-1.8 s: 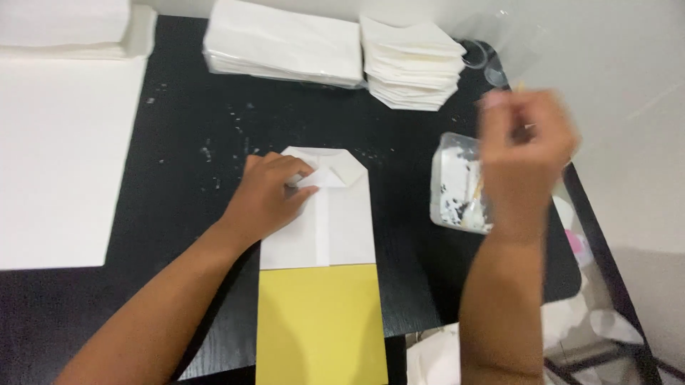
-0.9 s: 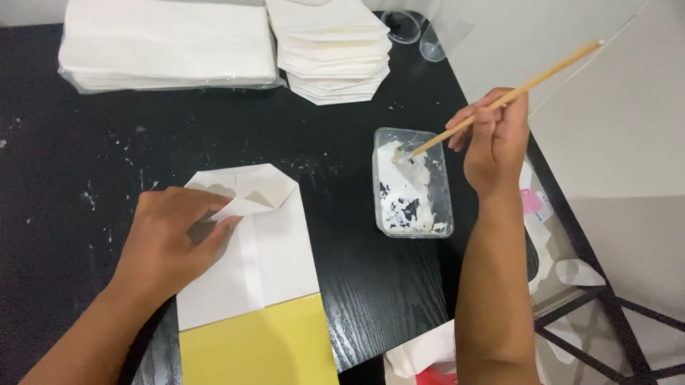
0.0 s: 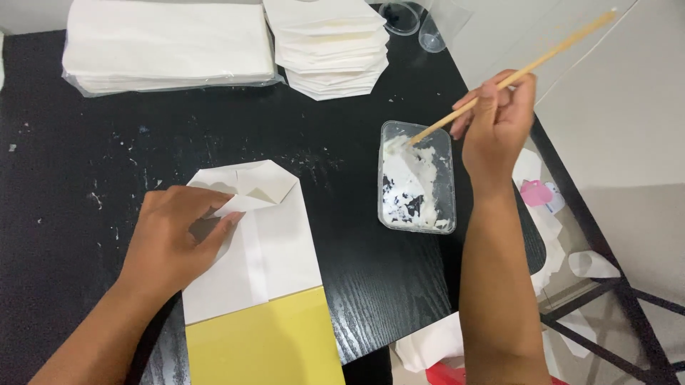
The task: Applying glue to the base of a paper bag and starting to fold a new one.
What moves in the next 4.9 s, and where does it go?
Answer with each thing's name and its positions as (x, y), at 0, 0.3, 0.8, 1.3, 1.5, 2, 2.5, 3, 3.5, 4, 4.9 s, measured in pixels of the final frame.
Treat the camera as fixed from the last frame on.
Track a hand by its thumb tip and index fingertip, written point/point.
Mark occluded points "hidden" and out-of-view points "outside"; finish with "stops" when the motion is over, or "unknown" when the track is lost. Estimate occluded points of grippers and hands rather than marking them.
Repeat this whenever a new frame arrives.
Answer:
long wooden glue brush: (503, 82) (501, 83) (520, 83) (489, 89) (518, 84) (524, 86) (528, 84) (516, 87) (518, 105) (479, 105) (348, 157)
white paper bag with folded base: (250, 237) (251, 237) (251, 237) (251, 236) (251, 237) (251, 237) (252, 236) (250, 237) (248, 238) (240, 239) (236, 234)
left hand: (236, 219)/(230, 203) (234, 221)/(230, 205) (234, 222)/(230, 203) (235, 222)/(230, 203) (234, 222)/(230, 203) (234, 221)/(229, 205) (234, 221)/(231, 202) (234, 219)/(230, 204) (241, 220)/(235, 186) (249, 234)/(254, 207) (253, 268)/(245, 223)
right hand: (491, 80)/(489, 86) (484, 81)/(483, 88) (510, 80)/(503, 89) (482, 85)/(477, 93) (506, 82)/(497, 91) (504, 89)/(502, 95) (517, 82)/(513, 90) (509, 81)/(504, 91) (527, 84)/(518, 87) (505, 81)/(497, 79) (285, 159)/(298, 145)

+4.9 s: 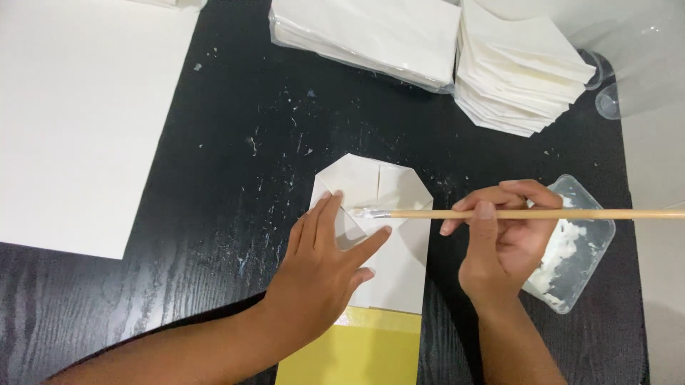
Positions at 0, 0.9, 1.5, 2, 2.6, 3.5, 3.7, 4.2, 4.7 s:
long wooden glue brush: (524, 214) (513, 217) (515, 215) (518, 209) (518, 210) (530, 223) (531, 220) (527, 208) (542, 203)
left hand: (366, 274)/(384, 231) (366, 272)/(382, 231) (365, 271)/(382, 234) (367, 272)/(379, 238) (359, 276)/(382, 246) (358, 278)/(375, 248) (360, 277)/(374, 250) (362, 277)/(376, 243) (362, 280)/(377, 242)
right hand: (486, 200)/(507, 192) (496, 201)/(519, 194) (474, 202)/(495, 195) (479, 199)/(496, 187) (476, 200)/(494, 185) (513, 210)/(537, 194) (496, 212)/(520, 191) (473, 201)/(491, 184) (513, 192)/(529, 178)

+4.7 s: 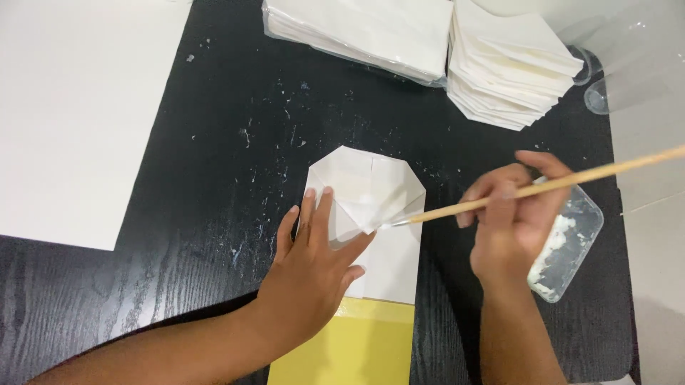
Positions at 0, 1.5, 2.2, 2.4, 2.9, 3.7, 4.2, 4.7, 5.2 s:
long wooden glue brush: (532, 189) (561, 181) (528, 192) (519, 185) (502, 177) (515, 178) (552, 176) (569, 182) (541, 186)
left hand: (357, 270)/(371, 232) (355, 220)/(370, 213) (351, 224)/(355, 184) (348, 223)/(355, 183) (353, 222)/(354, 177) (352, 224)/(356, 182) (357, 227)/(370, 210) stops
right hand: (504, 178)/(520, 165) (524, 170)/(544, 161) (473, 189)/(493, 173) (473, 183)/(487, 166) (484, 170)/(497, 151) (518, 165)/(524, 146) (520, 171)/(533, 149) (530, 173)/(544, 160) (494, 181)/(512, 165)

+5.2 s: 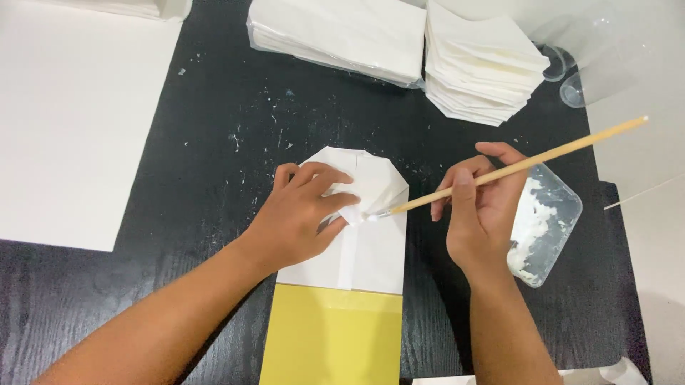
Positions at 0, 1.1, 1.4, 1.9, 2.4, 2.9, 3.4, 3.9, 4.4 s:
long wooden glue brush: (505, 171) (617, 205) (591, 201) (602, 199) (593, 205) stops
white paper bag with folded base: (346, 221) (358, 231) (364, 234) (352, 222) (347, 225) stops
left hand: (342, 217)/(355, 205) (345, 226)/(359, 195) (348, 227)/(371, 196) (344, 216)/(357, 190) (346, 197)/(347, 176) (345, 194)/(351, 181) (322, 207)/(317, 199) (331, 206)/(322, 189) (328, 219)/(320, 200)
right hand: (461, 169)/(478, 152) (616, 192)/(641, 211) (592, 188)/(608, 205) (651, 171)/outside (372, 206)/(376, 177) (371, 194)/(367, 186) (381, 209)/(366, 186) (386, 212)/(363, 182) (394, 217)/(381, 206)

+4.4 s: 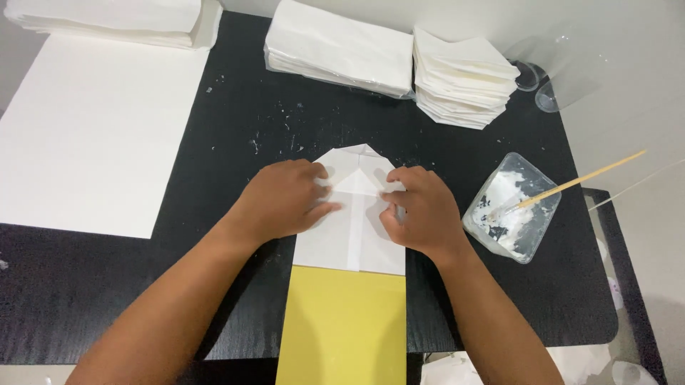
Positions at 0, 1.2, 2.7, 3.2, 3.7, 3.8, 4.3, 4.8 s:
long wooden glue brush: (566, 185) (566, 185) (566, 183) (650, 167) (631, 160) (643, 164) (645, 161) (628, 184)
white paper bag with folded base: (351, 211) (352, 212) (363, 213) (366, 214) (370, 214) (371, 215) (370, 213) (359, 212)
left hand: (337, 206)/(329, 193) (349, 198)/(347, 184) (363, 216)/(358, 188) (363, 218)/(363, 190) (362, 217)/(367, 190) (362, 218)/(368, 190) (362, 216)/(367, 189) (356, 202)/(346, 158)
right hand: (394, 205)/(383, 197) (375, 199)/(368, 194) (589, 176)/(586, 180) (638, 167)/(628, 168) (613, 158)/(605, 163) (625, 161)/(617, 166) (619, 157)/(615, 166) (641, 176)/(646, 167)

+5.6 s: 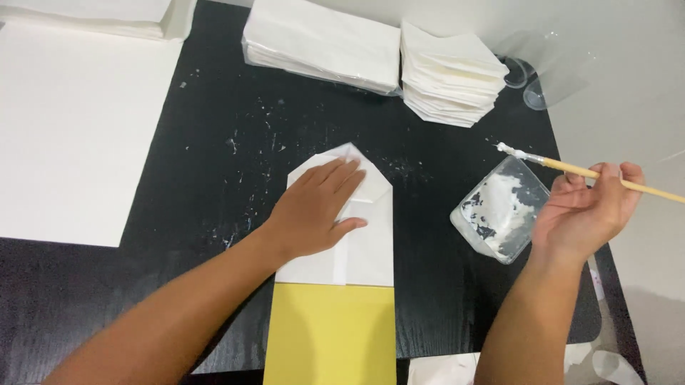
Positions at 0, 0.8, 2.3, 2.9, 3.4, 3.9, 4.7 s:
long wooden glue brush: (594, 174) (437, 169) (435, 163) (436, 162) (439, 166) (433, 172) (430, 174)
left hand: (362, 223)/(364, 173) (363, 217)/(356, 171) (366, 232)/(359, 175) (365, 233)/(354, 174) (365, 233)/(351, 169) stops
right hand: (611, 167)/(623, 168) (393, 160)/(406, 148) (392, 152)/(406, 145) (392, 151)/(407, 144) (395, 153)/(405, 144) (387, 156)/(398, 149) (388, 155)/(392, 145)

